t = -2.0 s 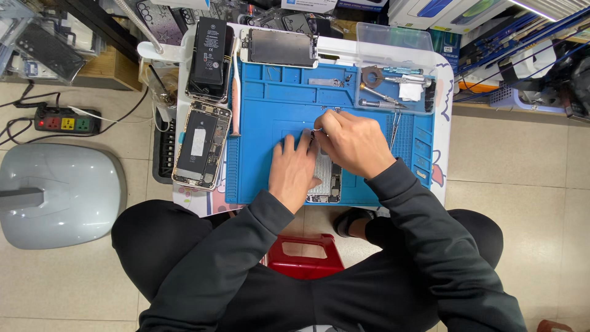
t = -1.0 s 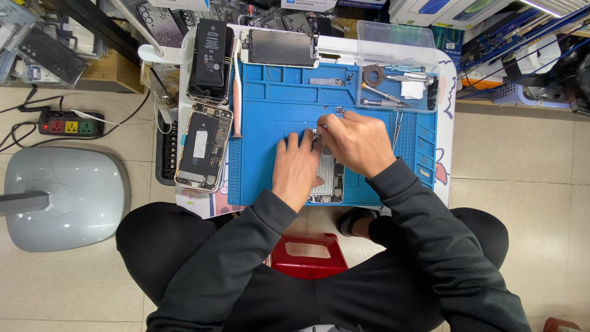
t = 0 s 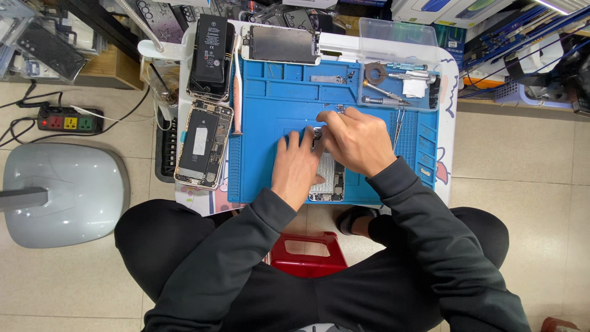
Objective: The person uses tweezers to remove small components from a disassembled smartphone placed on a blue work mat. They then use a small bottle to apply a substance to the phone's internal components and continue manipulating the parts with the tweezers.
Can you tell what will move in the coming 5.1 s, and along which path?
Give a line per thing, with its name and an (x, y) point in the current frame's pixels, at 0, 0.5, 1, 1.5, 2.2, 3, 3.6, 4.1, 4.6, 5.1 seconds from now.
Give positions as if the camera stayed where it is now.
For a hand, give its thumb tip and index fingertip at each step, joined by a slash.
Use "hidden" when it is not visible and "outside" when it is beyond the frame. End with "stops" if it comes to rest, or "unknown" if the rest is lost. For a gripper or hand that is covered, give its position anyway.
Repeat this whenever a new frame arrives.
silver precision screwdriver: (324, 126) (324, 128) (330, 125) (335, 124) (374, 110) (370, 112) (417, 86) (406, 88) stops
curved metal tweezers: (399, 127) (399, 127) (399, 127) (399, 127) (399, 127) (399, 127) (399, 127) (399, 127) (399, 127) (407, 137)
left hand: (321, 179)/(323, 138) (321, 181)/(323, 137) (322, 181)/(321, 140) (322, 181)/(323, 137) (325, 135)/(322, 125) (327, 132)/(330, 128) (328, 133)/(331, 130) (325, 130)/(331, 126) (320, 120)/(322, 117) (324, 124)/(326, 121)
right hand: (326, 126)/(324, 121) (329, 125)/(324, 120) (325, 128)/(326, 118) (332, 125)/(331, 112) (363, 109)/(373, 95) (360, 112)/(369, 98) (409, 86)/(415, 80) (408, 92)/(408, 85) (398, 117)/(397, 108) (406, 134)/(397, 124)

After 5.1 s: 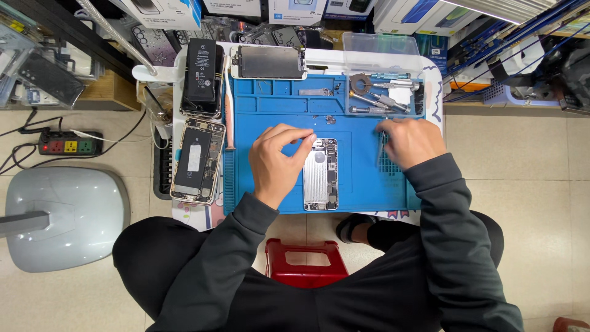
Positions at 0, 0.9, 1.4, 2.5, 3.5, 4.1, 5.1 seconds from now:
curved metal tweezers: (382, 146) (387, 134) (378, 137) (361, 130) (359, 137) (357, 144) (361, 148)
left hand: (310, 136)/(312, 133) (317, 142)/(319, 142) (318, 143)/(320, 144) (320, 143)/(322, 141) (323, 148)/(326, 147) (323, 151)/(325, 150) (327, 147)/(329, 145)
right hand: (393, 140)/(384, 131) (363, 128)/(362, 127) (366, 132)/(354, 127) (361, 143)/(368, 142) (342, 140)/(343, 138) (337, 144)/(337, 144) (338, 144)/(337, 143)

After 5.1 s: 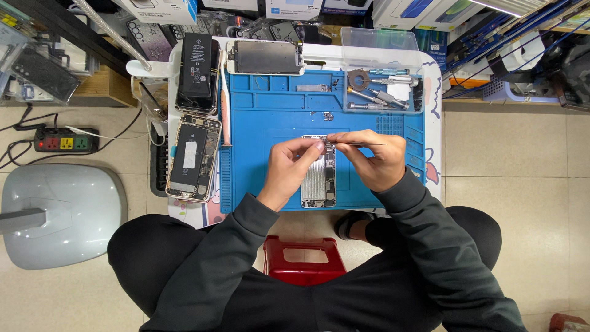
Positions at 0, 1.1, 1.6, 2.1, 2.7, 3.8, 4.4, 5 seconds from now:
curved metal tweezers: (356, 144) (362, 120) (316, 129) (312, 131) (313, 130) (329, 139) stops
left hand: (325, 144)/(327, 142) (322, 165)/(317, 151) (330, 197)/(329, 178) (328, 196)/(327, 180) (329, 196)/(328, 179) (309, 176)/(302, 152) (312, 181)/(305, 150) (313, 181)/(305, 150)
right hand: (335, 141)/(335, 140) (344, 118)/(342, 116) (304, 127)/(299, 124) (300, 130)/(294, 128) (301, 129)/(296, 127) (324, 141)/(324, 138) stops

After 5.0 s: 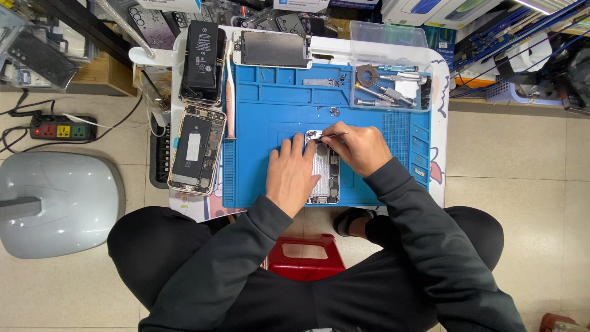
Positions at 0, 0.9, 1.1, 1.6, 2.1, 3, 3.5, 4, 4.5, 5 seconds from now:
curved metal tweezers: (332, 136) (332, 135) (337, 131) (317, 130) (315, 131) (322, 127) (319, 133) stops
small silver metal bracket: hidden hidden (314, 135) (295, 120) stops
right hand: (328, 137)/(327, 135) (327, 134)/(326, 134) (328, 130)/(328, 129) (309, 125)/(304, 123) (305, 127)/(301, 125) (311, 123)/(305, 121) (309, 127)/(303, 127) stops

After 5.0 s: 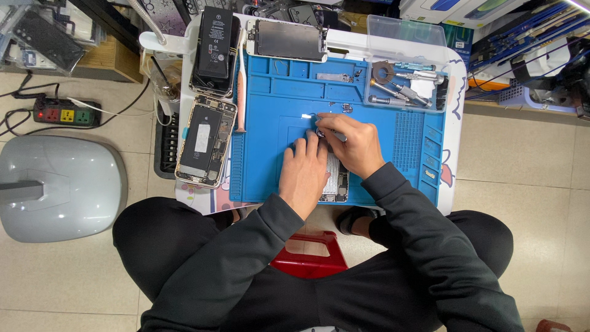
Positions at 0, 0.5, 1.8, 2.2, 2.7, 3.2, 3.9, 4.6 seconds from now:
curved metal tweezers: (333, 132) (333, 133) (363, 114) (388, 132) (362, 137) (348, 148) (340, 143) (343, 144)
right hand: (323, 126)/(316, 125) (323, 125)/(317, 125) (349, 112)/(348, 107) (372, 129)/(373, 115) (364, 140)/(362, 132) (346, 148)/(346, 143) (341, 145)/(339, 142) (342, 144)/(342, 142)

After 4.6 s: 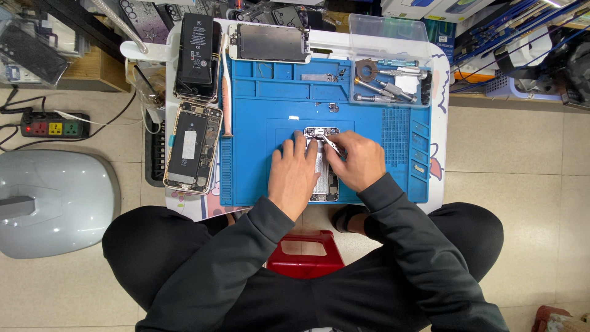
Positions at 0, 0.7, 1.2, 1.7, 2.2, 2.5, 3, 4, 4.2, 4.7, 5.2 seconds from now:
silver precision screwdriver: (394, 89) (394, 89) (394, 89) (394, 89) (394, 89) (393, 86) (409, 83) (366, 115) (372, 115) (383, 122) (369, 126)
curved metal tweezers: (330, 143) (375, 127) (370, 130) (373, 131) (381, 144) (381, 144) (381, 144) hidden hidden hidden hidden
right hand: (329, 143)/(329, 141) (375, 129)/(373, 125) (373, 134)/(373, 130) (372, 135)/(374, 129) (392, 97)/(394, 95) (404, 86)/(404, 85) (401, 84)/(404, 80) (354, 117)/(354, 116) (358, 116)/(358, 117) (370, 118)/(368, 123) (355, 126)/(357, 127)

